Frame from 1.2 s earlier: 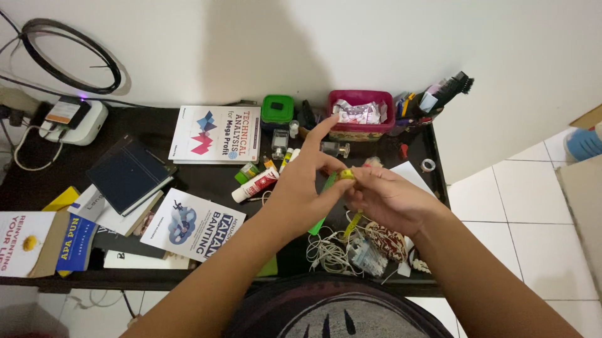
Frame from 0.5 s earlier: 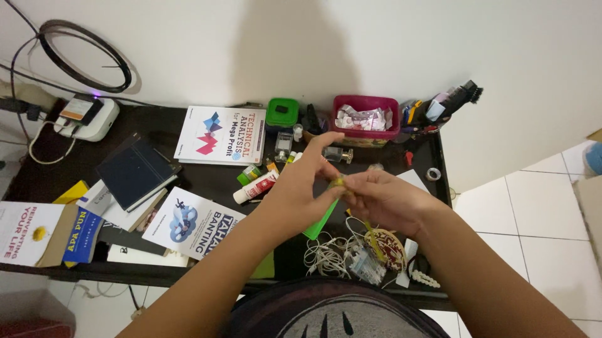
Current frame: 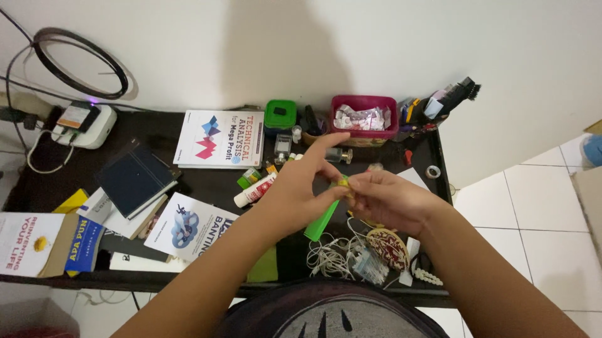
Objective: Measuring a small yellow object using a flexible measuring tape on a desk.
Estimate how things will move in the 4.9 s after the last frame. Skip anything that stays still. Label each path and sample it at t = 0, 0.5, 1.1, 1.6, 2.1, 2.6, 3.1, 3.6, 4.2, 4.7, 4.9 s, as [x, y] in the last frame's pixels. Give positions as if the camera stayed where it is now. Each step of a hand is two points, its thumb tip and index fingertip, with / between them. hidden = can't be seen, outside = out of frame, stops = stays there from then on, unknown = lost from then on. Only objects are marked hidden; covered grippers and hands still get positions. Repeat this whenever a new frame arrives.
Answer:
yellow measuring tape: [344, 184] [352, 182] [349, 182] [347, 185] [345, 189] [348, 200] [352, 193] [362, 207] [376, 203] [363, 202] [348, 203]
left hand: [344, 193]/[346, 135] [347, 185]/[344, 147] [351, 192]/[356, 145] [349, 196]/[358, 147] [344, 201]/[353, 144] [349, 210]/[360, 159] [354, 201]/[355, 155] [369, 219]/[374, 168] [382, 215]/[386, 159] [364, 212]/[372, 154] [348, 214]/[356, 158]
right hand: [353, 179]/[348, 194] [362, 172]/[362, 188] [361, 177]/[358, 193] [359, 179]/[351, 192] [356, 178]/[349, 193] [357, 192]/[345, 204] [358, 189]/[351, 203] [369, 198]/[361, 213] [385, 196]/[376, 210] [370, 192]/[362, 209] [356, 197]/[350, 214]

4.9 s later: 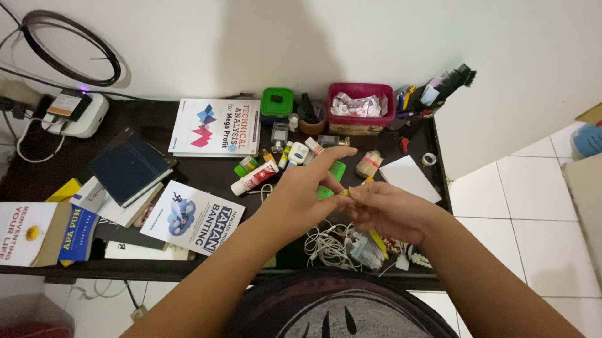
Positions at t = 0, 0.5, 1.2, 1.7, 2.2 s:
yellow measuring tape: [346, 192] [327, 186] [326, 176] [338, 177] [347, 182]
left hand: [346, 203]/[353, 147] [328, 199]/[337, 145] [326, 187]/[326, 160] [339, 189]/[335, 168] [350, 194]/[353, 137]
right hand: [354, 187]/[348, 205] [336, 180]/[338, 197] [338, 173]/[335, 190] [351, 173]/[337, 179] [360, 176]/[349, 190]

